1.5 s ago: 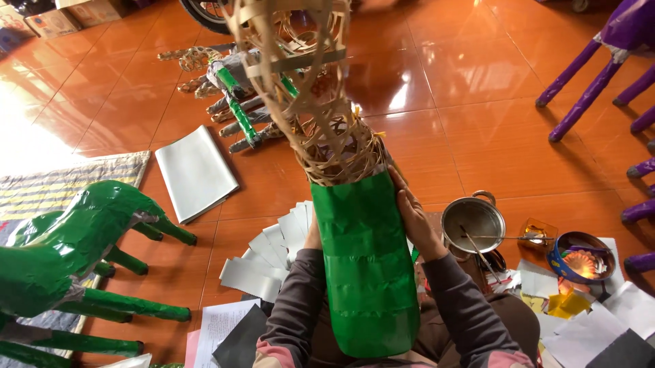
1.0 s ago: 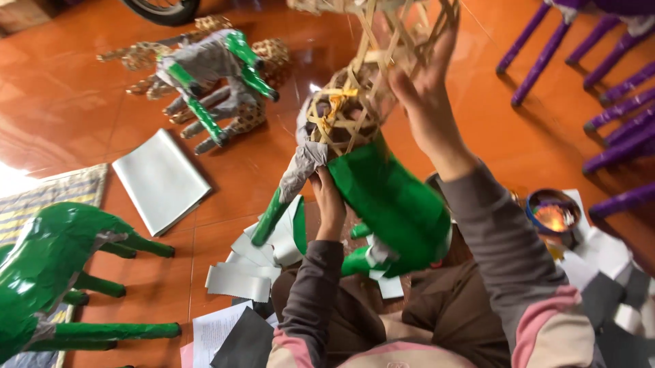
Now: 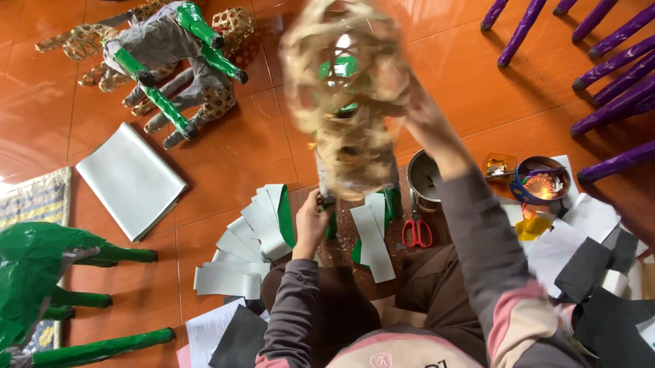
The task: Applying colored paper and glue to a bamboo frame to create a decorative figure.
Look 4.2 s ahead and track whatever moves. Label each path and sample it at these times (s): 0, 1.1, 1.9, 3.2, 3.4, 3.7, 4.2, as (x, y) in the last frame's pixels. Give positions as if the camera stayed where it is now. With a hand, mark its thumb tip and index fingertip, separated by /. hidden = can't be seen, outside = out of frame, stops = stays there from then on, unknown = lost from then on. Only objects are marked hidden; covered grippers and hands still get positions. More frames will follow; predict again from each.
bamboo horse frame partly covered in green paper: (350, 123) (299, 152) (312, 148) (318, 147) (299, 131) (279, 143) (280, 187)
thin wooden glue stick: hidden (435, 182) (402, 131) (427, 152) (448, 184) (459, 185) (486, 186)
left hand: (334, 205)/(322, 187) (321, 215)/(309, 198) (380, 203)/(370, 185) (386, 179)/(379, 166) (360, 177)/(364, 173) (341, 208)/(352, 203) (348, 269)/(370, 268)
right hand: (382, 101)/(390, 55) (437, 207)/(432, 197) (403, 161)/(396, 155) (423, 184)/(425, 174) (443, 211)/(447, 198) (450, 107)/(427, 99) (412, 107)/(399, 93)

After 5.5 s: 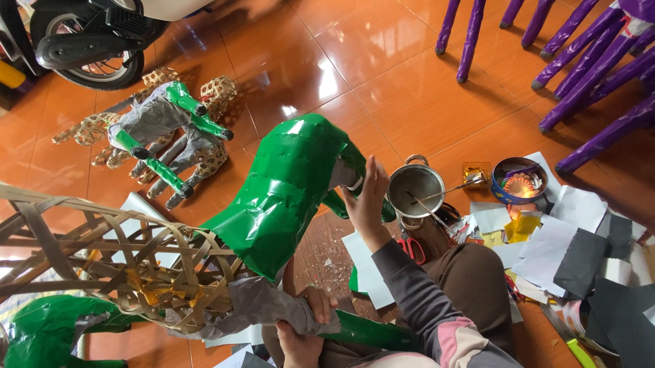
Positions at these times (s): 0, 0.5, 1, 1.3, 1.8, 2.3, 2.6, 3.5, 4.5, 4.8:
bamboo horse frame partly covered in green paper: (215, 250) (215, 252) (211, 252) (205, 253) (199, 253) (193, 251) (192, 251) (186, 260) (193, 262) (187, 260)
thin wooden glue stick: (431, 213) (431, 213) (431, 213) (431, 213) (412, 217) (397, 196) (353, 189) (335, 193) (338, 191) (330, 193)
left hand: (277, 323)/(311, 292) (280, 327)/(307, 282) (276, 328)/(307, 282) (271, 323)/(282, 259) (260, 322)/(293, 298) (255, 319)/(275, 263) (256, 318)/(290, 307) (252, 325)/(277, 280) (253, 328)/(270, 263) (250, 327)/(268, 267)
right hand: (344, 182)/(370, 157) (344, 183)/(359, 162) (341, 183)/(352, 164) (373, 198)/(370, 191) (434, 236)/(425, 223) (412, 224)/(403, 223) (382, 222)/(375, 214) (356, 220)/(353, 208) (361, 219)/(351, 211) (358, 227)/(347, 223)

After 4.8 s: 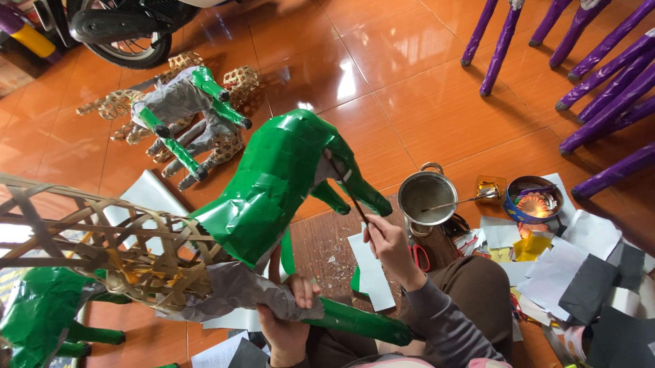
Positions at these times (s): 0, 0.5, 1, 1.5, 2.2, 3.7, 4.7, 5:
bamboo horse frame partly covered in green paper: (203, 237) (193, 242) (205, 240) (206, 241) (192, 240) (335, 172) (324, 166) (324, 166)
thin wooden glue stick: (347, 188) (426, 204) (425, 215) stops
left hand: (258, 309)/(278, 254) (251, 313)/(273, 249) (266, 314)/(294, 274) (270, 315)/(298, 279) (260, 310)/(287, 274) (324, 253)/(316, 234) (365, 296)/(363, 291) (379, 294)/(366, 291)
right hand: (371, 226)/(360, 220) (428, 218)/(436, 205) (325, 180)/(340, 137) (340, 173)/(336, 148) (350, 173)/(357, 143) (376, 224)/(385, 206) (396, 308)/(394, 298) (396, 286)/(396, 286)

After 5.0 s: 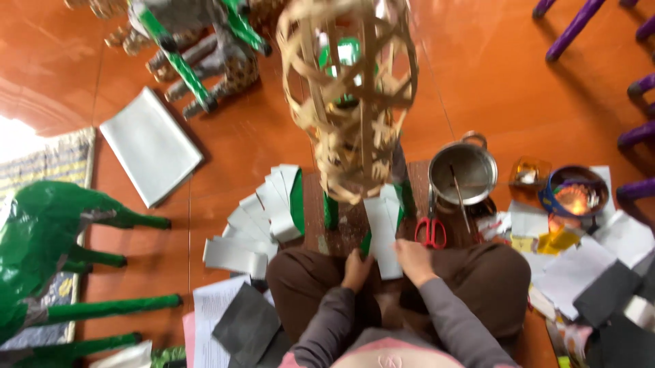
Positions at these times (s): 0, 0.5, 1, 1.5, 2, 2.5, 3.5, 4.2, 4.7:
bamboo horse frame partly covered in green paper: (353, 112) (353, 112) (353, 112) (353, 112) (353, 112) (353, 112) (353, 112) (353, 112) (372, 131)
thin wooden glue stick: (460, 198) (447, 189) (424, 201) (376, 248) (338, 212) (357, 212) (453, 186) (482, 201) (482, 201)
green paper strip with white back: (383, 237) (366, 235) (361, 232) (356, 226) (352, 231) (353, 232) (359, 225) (323, 190) (335, 200)
left hand: (375, 252)/(363, 247) (362, 254)/(354, 250) (354, 240)/(353, 241) (357, 243)/(360, 243) (357, 250)/(360, 248) (356, 250)/(362, 247) (346, 219)/(358, 216) (318, 210)/(315, 192) (345, 203)/(325, 190)
right hand: (395, 248)/(394, 248) (458, 213)/(461, 193) (430, 221)/(421, 218) (415, 272)/(409, 277) (368, 231)/(360, 218) (379, 237)/(373, 222) (464, 209)/(466, 197) (355, 187)/(352, 180) (348, 192)/(348, 185)

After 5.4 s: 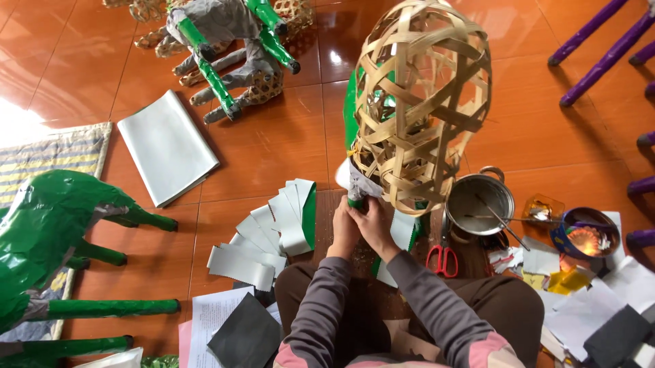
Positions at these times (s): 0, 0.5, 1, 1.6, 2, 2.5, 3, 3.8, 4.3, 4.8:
bamboo horse frame partly covered in green paper: (394, 128) (396, 127) (403, 138) (396, 137) (404, 139) (406, 139) (401, 134) (388, 130) (389, 121) (381, 123)
green paper strip with white back: (354, 199) (329, 198) (362, 218) (357, 210) (362, 212) (362, 209) (362, 208) (355, 199) (351, 194) (346, 190)
left hand: (362, 205)/(356, 198) (312, 200)/(303, 190) (358, 234)/(357, 228) (365, 207)/(353, 198) (367, 207)/(358, 198) (370, 216)/(364, 202) (346, 223)/(340, 182) (362, 191)/(359, 186) (356, 222)/(340, 194) (348, 209)/(342, 198)
right hand: (346, 205)/(355, 191) (346, 205)/(356, 191) (353, 224)/(361, 210) (372, 205)/(368, 200) (342, 228)/(364, 200) (345, 204)/(345, 198) (341, 213)/(343, 211) (341, 210)/(340, 202) (410, 217)/(413, 223) (403, 185)/(423, 169)

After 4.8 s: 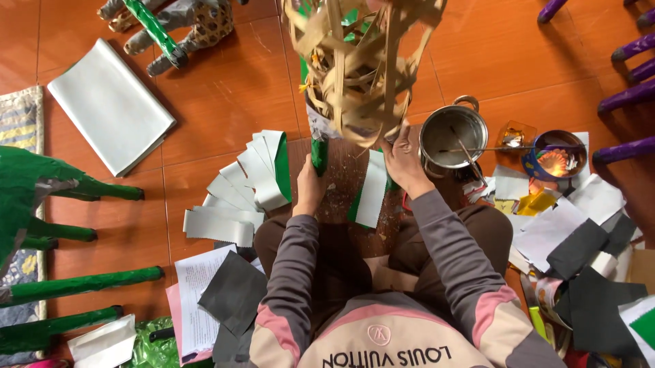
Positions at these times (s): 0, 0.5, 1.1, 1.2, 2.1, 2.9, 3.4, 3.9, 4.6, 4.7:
bamboo horse frame partly covered in green paper: (353, 72) (359, 83) (355, 73) (348, 75) (350, 82) stops
thin wooden glue stick: (468, 154) (468, 154) (468, 154) (468, 154) (420, 173) (377, 191) (375, 189) (371, 189) (402, 226) hidden
green paper strip with white back: (372, 189) (372, 189) (372, 189) (372, 189) (368, 183) (357, 193) (359, 198) (361, 203) (375, 191) (378, 191)
left hand: (325, 169)/(317, 157) (324, 168)/(315, 156) (329, 174)/(309, 155) (324, 183)/(302, 170) (366, 217)/(353, 214) (366, 215)/(363, 212) (361, 218)/(363, 217) (360, 217)/(367, 216) (363, 190)/(371, 184) (365, 192)/(374, 187)
right hand: (381, 139)/(403, 118) (387, 142)/(397, 114) (382, 149)/(403, 107) (409, 162)/(421, 132) (428, 193)/(425, 186) (387, 206)/(382, 194) (386, 207)/(378, 191) (382, 195)/(385, 201) (421, 251)/(416, 236) (431, 245)/(425, 232)

